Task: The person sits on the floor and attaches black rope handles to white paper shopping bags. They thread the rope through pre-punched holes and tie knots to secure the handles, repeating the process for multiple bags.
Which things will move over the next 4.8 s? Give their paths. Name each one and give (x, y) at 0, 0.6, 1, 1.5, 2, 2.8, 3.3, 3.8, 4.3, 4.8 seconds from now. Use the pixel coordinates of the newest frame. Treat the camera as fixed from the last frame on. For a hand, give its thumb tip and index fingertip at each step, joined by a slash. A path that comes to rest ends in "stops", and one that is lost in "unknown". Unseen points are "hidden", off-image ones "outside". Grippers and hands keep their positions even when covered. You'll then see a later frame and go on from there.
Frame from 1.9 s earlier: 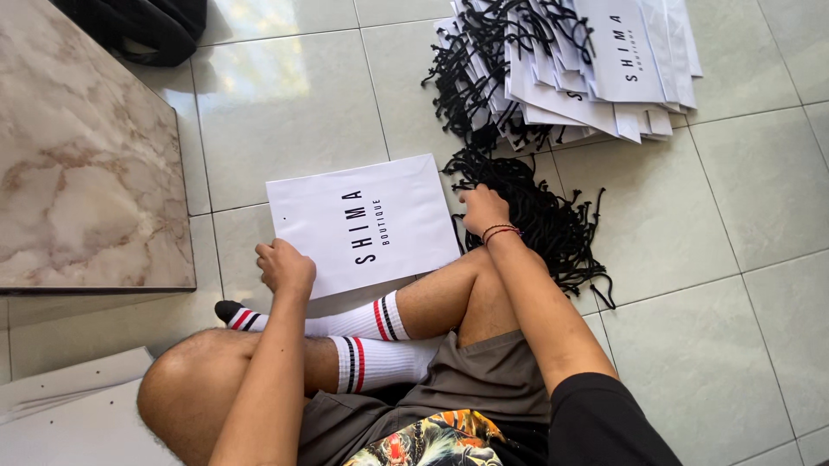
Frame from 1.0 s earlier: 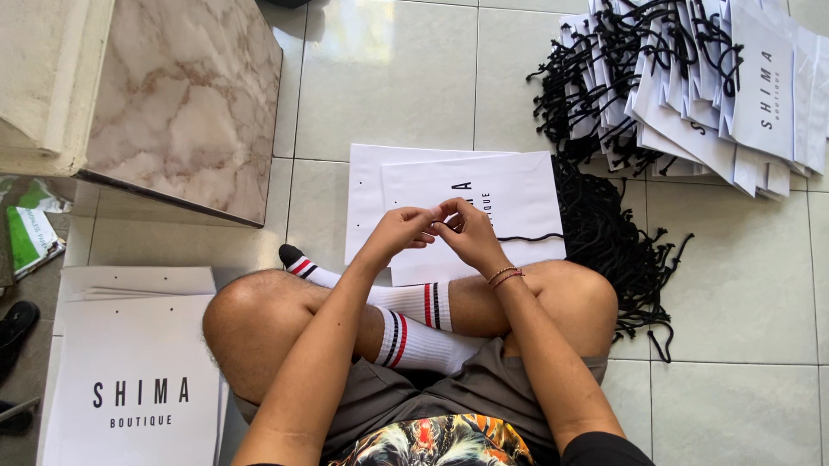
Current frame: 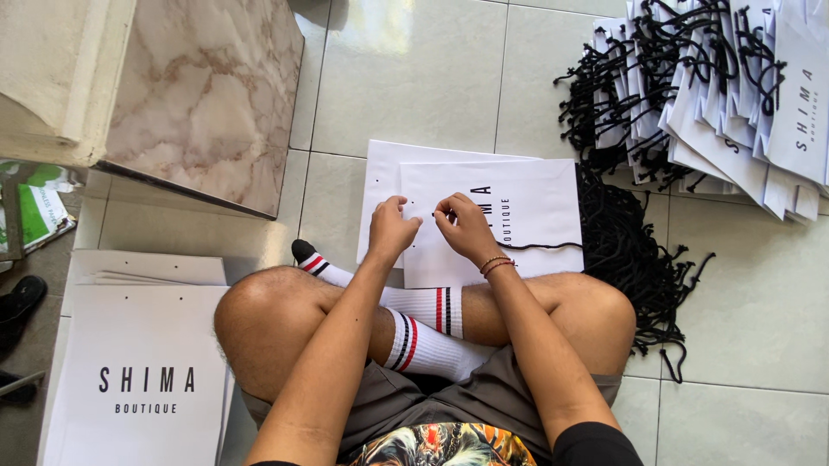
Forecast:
black rope handle: (509, 246) (497, 241) (493, 238) (493, 237) (488, 234) (445, 220) (446, 219) (445, 215) (453, 227) (446, 225)
left hand: (422, 221)/(405, 202) (422, 194)/(422, 197) (421, 206)/(423, 200) (418, 207)/(413, 205) (413, 208)/(410, 211) (430, 188)/(436, 204) (444, 194)/(441, 198) (436, 205)/(436, 213) (445, 206)/(446, 203) (442, 201)/(443, 198)
right hand: (434, 213)/(436, 215) (423, 205)/(424, 203) (430, 212)/(425, 204) (433, 214)/(426, 199) (442, 208)/(434, 194) (437, 206)/(443, 175) (446, 197)/(442, 183) (444, 210)/(446, 215) (457, 198)/(453, 198) (452, 192)/(448, 195)

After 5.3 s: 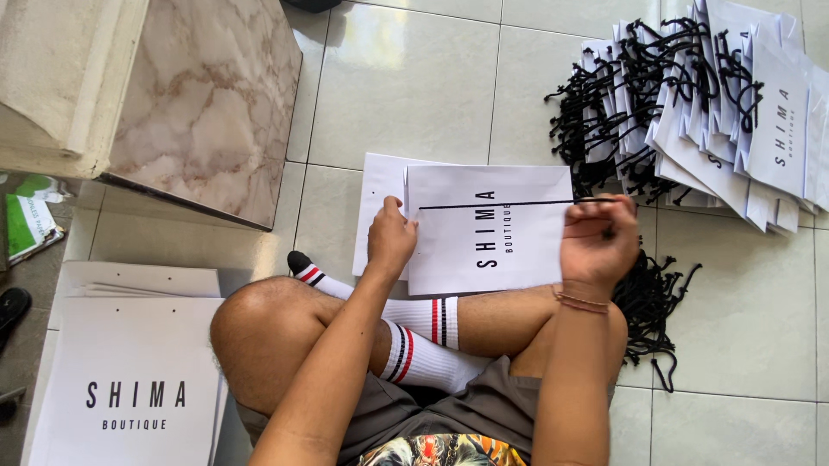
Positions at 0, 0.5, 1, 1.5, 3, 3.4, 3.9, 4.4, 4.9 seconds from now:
white SHIMA paper bag: (490, 229) (500, 230) (500, 230) (500, 230) (503, 226) (503, 224) (511, 228) stops
black rope handle: (503, 205) (448, 219) (447, 221) (450, 225) (454, 221) (454, 218) (438, 236) (449, 227) (447, 232)
left hand: (412, 225)/(397, 204) (458, 218)/(456, 234) (445, 239)/(437, 221) (440, 249)/(434, 235) (430, 248)/(432, 248) (429, 248)/(429, 244) (440, 211)/(441, 232) (454, 233)/(453, 232) (445, 233)/(447, 240)
right hand: (600, 205)/(608, 203) (446, 246)/(449, 237) (448, 244)/(449, 238) (443, 247)/(442, 245) (440, 255)/(434, 246) (441, 254)/(435, 244) (442, 251)/(450, 212) (458, 234)/(455, 221) (453, 236)/(457, 241)

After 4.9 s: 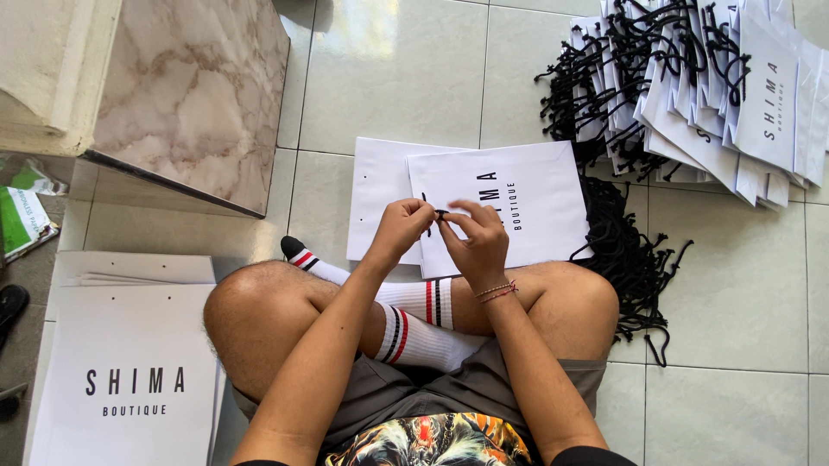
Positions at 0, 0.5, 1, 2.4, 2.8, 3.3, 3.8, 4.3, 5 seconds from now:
white SHIMA paper bag: (499, 208) (499, 208) (499, 208) (454, 201) (471, 214) (480, 218) (482, 214) stops
black rope handle: (434, 214) (440, 211) (446, 208) (368, 142) (382, 150) (381, 152) (383, 143) stops
black rope handle: hidden hidden hidden (566, 203) (474, 211) (514, 219) (507, 215) (506, 214) (496, 221)
left hand: (433, 215)/(435, 222) (447, 217)/(447, 213) (447, 213)/(447, 210) (369, 174)/(366, 176) (394, 216)/(385, 212) (404, 206)/(399, 195) (438, 218)/(437, 210) (435, 209)/(423, 203) (412, 206)/(407, 193)
right hand: (441, 218)/(445, 222) (458, 211)/(454, 209) (468, 206)/(467, 204) (566, 195)/(568, 196) (493, 221)/(500, 206) (451, 215)/(451, 212) (447, 221)/(445, 215) (435, 213)/(436, 205) (418, 192)/(420, 195)

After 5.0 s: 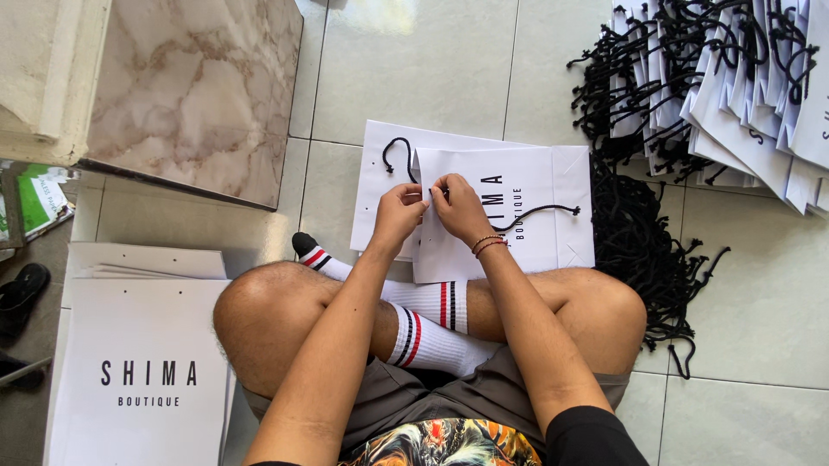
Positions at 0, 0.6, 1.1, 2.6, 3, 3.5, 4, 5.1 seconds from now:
black rope handle: (516, 221) (508, 213) (505, 211) (449, 197) (446, 192) (455, 216) (439, 195) (461, 205)
left hand: (426, 203)/(422, 189) (422, 197)/(424, 190) (412, 198)/(410, 200) (450, 200)/(446, 202) (437, 193)/(443, 196) (453, 200)/(452, 195) (451, 196)/(452, 188) (462, 213)/(460, 206)
right hand: (433, 189)/(435, 192) (435, 201)/(427, 195) (440, 199)/(432, 190) (446, 205)/(446, 191) (447, 199)/(448, 194) (462, 191)/(458, 189) (453, 187)/(446, 186) (466, 222)/(467, 215)

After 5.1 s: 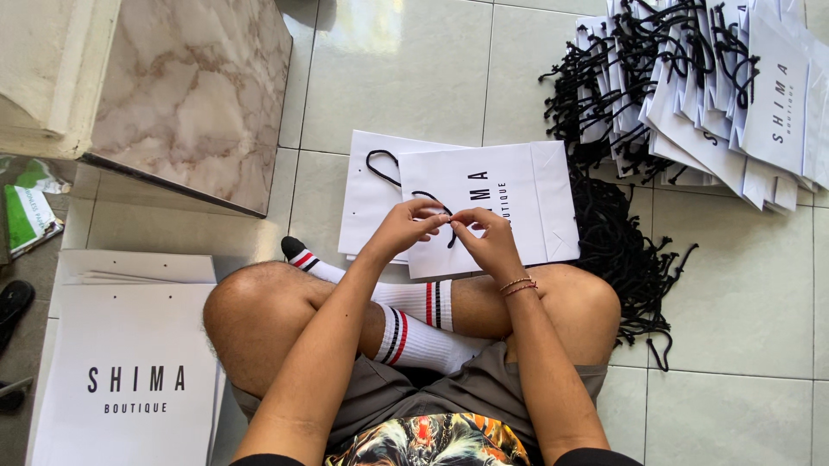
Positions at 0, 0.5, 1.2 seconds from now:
left hand: (446, 216)/(444, 210) (445, 226)/(444, 215) (414, 236)/(410, 230)
right hand: (450, 224)/(450, 218) (446, 233)/(445, 215) (429, 236)/(430, 238)

